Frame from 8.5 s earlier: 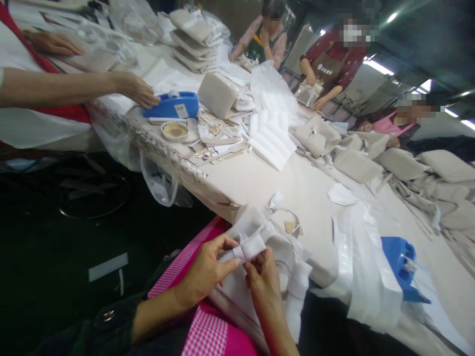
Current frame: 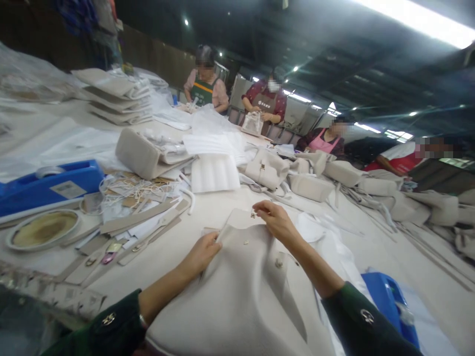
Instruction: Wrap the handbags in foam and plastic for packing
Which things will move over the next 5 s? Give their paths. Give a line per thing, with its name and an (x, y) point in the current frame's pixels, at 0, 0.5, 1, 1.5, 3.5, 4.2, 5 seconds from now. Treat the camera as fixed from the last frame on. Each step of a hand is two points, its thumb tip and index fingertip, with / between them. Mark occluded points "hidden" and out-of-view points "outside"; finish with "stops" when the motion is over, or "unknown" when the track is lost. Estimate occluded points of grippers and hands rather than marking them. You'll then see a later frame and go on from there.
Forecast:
beige handbag with flap: (241, 295) (236, 307) (251, 294) (260, 289) (259, 318) (237, 302) (237, 306)
left hand: (226, 244)/(227, 245) (229, 245)/(228, 241) (222, 247)/(223, 230) (291, 259)/(285, 247) (284, 244)/(277, 246) (234, 230)/(225, 233) (213, 250)/(222, 235)
right hand: (260, 215)/(253, 212) (275, 244)/(274, 243) (282, 277)/(279, 251) (283, 317)/(283, 271) unknown

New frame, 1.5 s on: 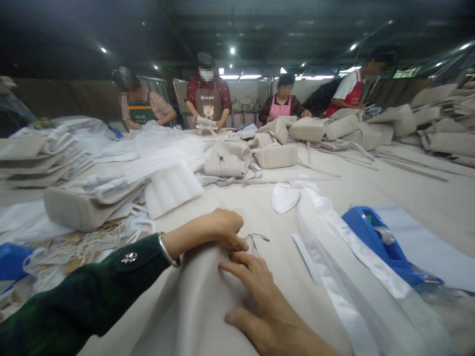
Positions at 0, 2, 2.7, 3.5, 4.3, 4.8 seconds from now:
beige handbag with flap: (208, 297) (232, 319) (208, 315) (221, 313) (214, 321) (215, 310)
left hand: (247, 244)/(235, 235) (246, 229)/(237, 236) (182, 243)/(177, 251) (175, 272)/(183, 251) (181, 276)/(200, 268) (203, 291)/(210, 267)

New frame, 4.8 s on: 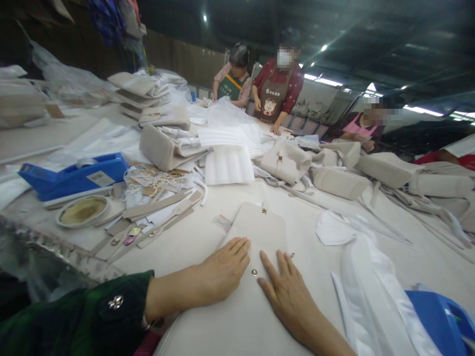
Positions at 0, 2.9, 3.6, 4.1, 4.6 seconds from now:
beige handbag with flap: (241, 295) (242, 272) stops
right hand: (262, 279)/(262, 254) outside outside outside outside

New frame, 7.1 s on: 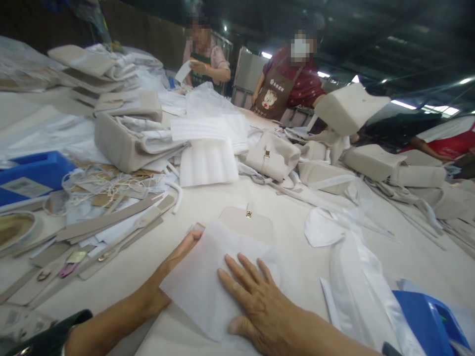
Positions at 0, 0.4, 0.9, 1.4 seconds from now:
thin white wrapping sheet: (215, 282) (211, 282) (214, 287) (226, 288)
left hand: (201, 244)/(212, 237) (187, 226)/(204, 223) (214, 250)/(233, 250) (233, 260)/(231, 252)
right hand: (228, 328)/(221, 273) (229, 331)/(219, 278) (230, 335)/(216, 278) (249, 280)/(241, 256)

